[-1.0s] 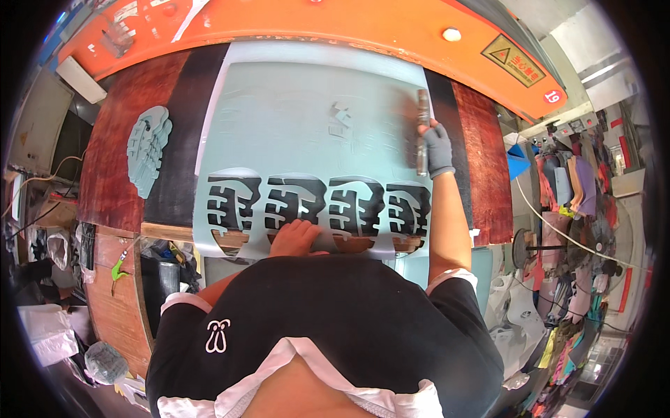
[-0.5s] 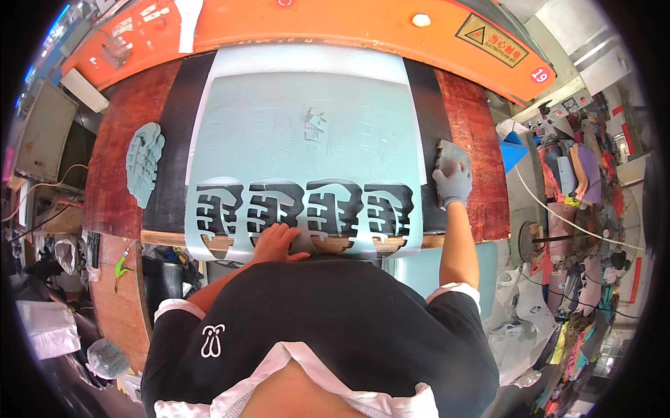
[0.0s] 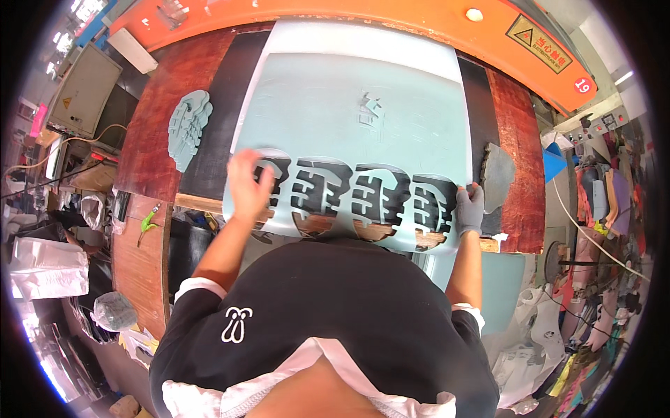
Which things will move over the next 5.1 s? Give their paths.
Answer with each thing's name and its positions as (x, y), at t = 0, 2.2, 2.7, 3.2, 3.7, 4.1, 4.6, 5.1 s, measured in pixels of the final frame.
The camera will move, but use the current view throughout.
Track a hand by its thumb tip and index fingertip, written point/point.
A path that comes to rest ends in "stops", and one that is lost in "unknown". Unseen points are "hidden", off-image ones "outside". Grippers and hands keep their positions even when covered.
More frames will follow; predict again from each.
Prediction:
teal sheet with cutouts: (351, 152) (332, 156) (345, 137) (335, 143) (343, 155) (348, 156) (345, 155) (342, 142)
small bunch of teal cut pieces: hidden (358, 8) (303, 146) (380, 45) (366, 122) (376, 122) (370, 137) (394, 110)
left hand: (271, 174)/(257, 160) (271, 167)/(283, 172) (293, 158)/(313, 159) (293, 166)/(310, 171) (282, 165)/(294, 170) (352, 184)/(362, 195) (363, 184)/(374, 178) (359, 179)/(364, 171)
right hand: (459, 189)/(467, 185) (357, 9)/(357, 13) (314, 165)/(310, 149) (413, 17)/(413, 28) (377, 154)/(378, 147) (387, 145)/(388, 141) (377, 181)/(375, 158) (414, 103)/(407, 110)

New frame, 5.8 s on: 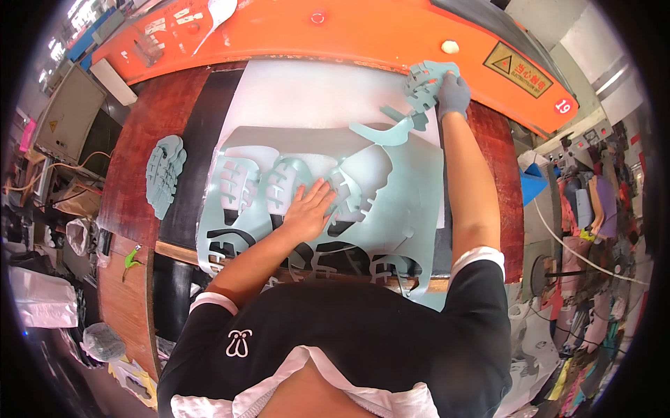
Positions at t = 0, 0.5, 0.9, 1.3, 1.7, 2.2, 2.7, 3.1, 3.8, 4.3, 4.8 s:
teal sheet with cutouts: (325, 209) (326, 208) (326, 207) (326, 207) (326, 207) (326, 211) (326, 214) (327, 215) (329, 205) (288, 204) (288, 204)
small bunch of teal cut pieces: (421, 92) (397, 110) (420, 131) (508, 101) (472, 123) (405, 206) (405, 206) (407, 202) (455, 140) (491, 131) (388, 223)
left hand: (328, 216)/(332, 193) (331, 186)/(335, 171) (344, 178)/(344, 159) (347, 177)/(347, 159) (353, 181)/(355, 165) (372, 253)/(365, 263) (378, 242)/(384, 241) (378, 249)/(387, 246) (376, 214)/(375, 188) (373, 211)/(372, 186) (394, 217)/(402, 198)
right hand: (448, 74)/(442, 83) (421, 99)/(416, 108) (451, 133)/(442, 133) (556, 112)/(540, 108) (495, 115)/(487, 114) (405, 233)/(406, 223) (402, 236)/(402, 226) (409, 227)/(411, 215) (495, 131)/(481, 131) (530, 120)/(518, 125) (413, 190)/(405, 187)

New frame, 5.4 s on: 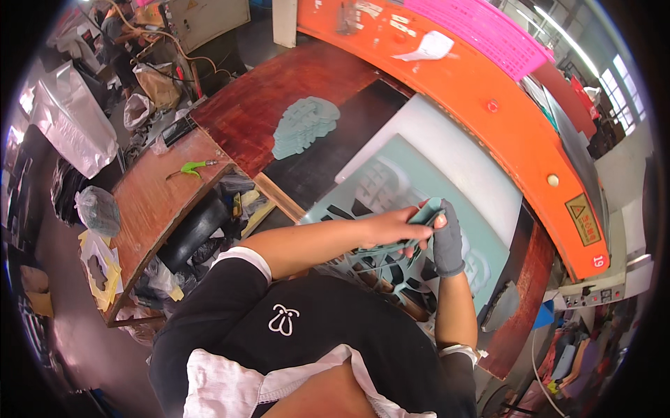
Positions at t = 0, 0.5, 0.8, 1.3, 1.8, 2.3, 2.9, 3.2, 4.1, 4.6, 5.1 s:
small bunch of teal cut pieces: (414, 225) (360, 192) (339, 172) (350, 92) (316, 145) (317, 144) (315, 144) (314, 148) (317, 158) (317, 152) (316, 149)
thick stack of teal cut pieces: (305, 125) (305, 125) (305, 125) (305, 118) (305, 116) (310, 129) (304, 126) (300, 121) (311, 125) (308, 122) (292, 113)
left hand: (429, 233)/(433, 224) (367, 204)/(381, 190) (336, 179)/(347, 173) (305, 150)/(306, 128) (302, 145)/(306, 128) (323, 99)/(319, 93) (310, 103)/(305, 94) (313, 115)/(311, 100) (300, 117)/(296, 125) (300, 118)/(298, 124) (280, 107)/(284, 107)
right hand: (436, 212)/(428, 209) (376, 186)/(384, 175) (352, 175)/(352, 170) (352, 107)/(360, 102) (302, 176)/(301, 163) (300, 183)/(301, 168) (298, 180)/(299, 169) (302, 186)/(301, 173) (295, 159)/(306, 143) (294, 164)/(302, 146) (295, 163)/(301, 146)

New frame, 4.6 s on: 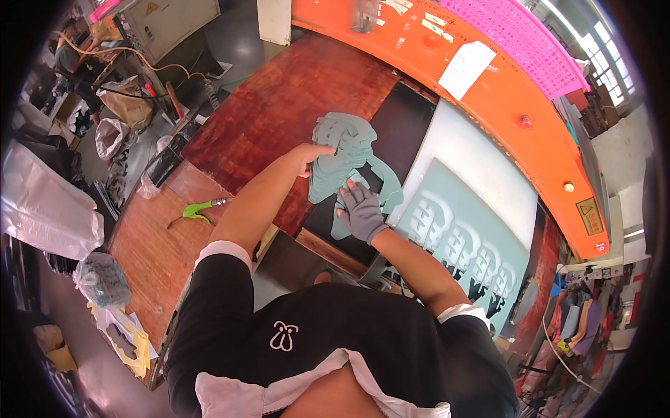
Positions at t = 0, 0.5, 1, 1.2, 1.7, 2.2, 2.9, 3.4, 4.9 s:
small bunch of teal cut pieces: (363, 196) (363, 194) (358, 200) (362, 194) (355, 180) (355, 183) (356, 181) (356, 181) (356, 188)
thick stack of teal cut pieces: (339, 153) (321, 146) (279, 152) stops
left hand: (333, 154)/(327, 156) (310, 144)/(310, 139) (303, 174)/(296, 149) (357, 229)/(360, 201) (355, 222)/(357, 202) (358, 222)/(359, 199) (357, 222)/(358, 198) (363, 214)/(359, 189) (360, 218)/(345, 191)
right hand: (339, 213)/(343, 190) (340, 213)/(344, 192) (373, 181)/(381, 165) (377, 182)/(387, 168) (372, 178)/(381, 161) (373, 169)/(382, 161) (373, 172)/(385, 166) (374, 176)/(374, 167) (367, 175)/(375, 159)

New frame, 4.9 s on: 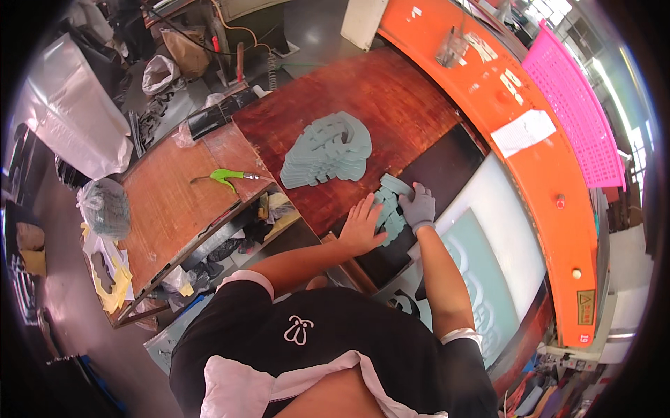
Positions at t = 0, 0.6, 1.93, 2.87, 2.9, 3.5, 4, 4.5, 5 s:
teal sheet with cutouts: (471, 282) (471, 282) (453, 308) outside outside (277, 409) (220, 383) (230, 360) (230, 360)
small bunch of teal cut pieces: (389, 207) (390, 213) (435, 224) stops
left hand: (383, 236)/(379, 206) (378, 230)/(379, 205) (422, 211)/(417, 213) (458, 410)/(454, 407) (451, 417)/(447, 414) outside outside (305, 411)/(307, 412) (411, 382)/(412, 378)
right hand: (403, 198)/(414, 186) (406, 204)/(422, 197) (499, 331)/(496, 330) outside outside outside (139, 406)/(136, 399) (230, 343)/(223, 337) (286, 404)/(281, 397)

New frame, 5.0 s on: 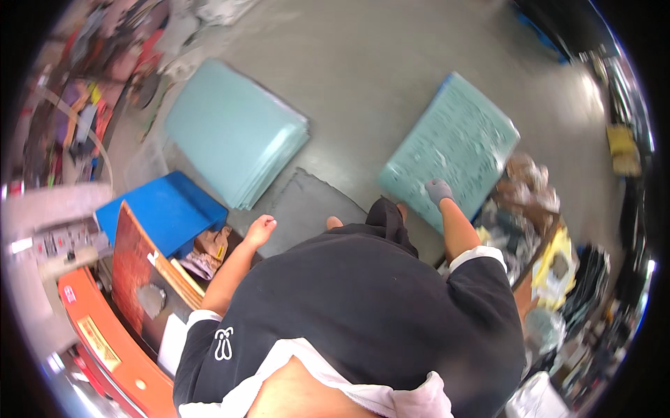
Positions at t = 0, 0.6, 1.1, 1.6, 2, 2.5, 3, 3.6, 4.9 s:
plain uncut teal sheet: (232, 131) (232, 131) (232, 131) (232, 131) (222, 109) (223, 119) (241, 151) (255, 186) (217, 355)
left hand: (275, 222)/(272, 221) (261, 203)/(263, 208) (277, 203)/(279, 208) (272, 173)/(274, 179) (291, 124)/(297, 125) (266, 120)/(273, 122) (204, 187)/(221, 172) (238, 233)/(257, 232) outside
right hand: (427, 182)/(429, 184) (300, 65)/(306, 64) (258, 77)/(265, 74) (217, 54)/(219, 47) (214, 57)/(215, 51) (213, 73)/(213, 75) (230, 113)/(232, 107) (267, 103)/(267, 107) unknown

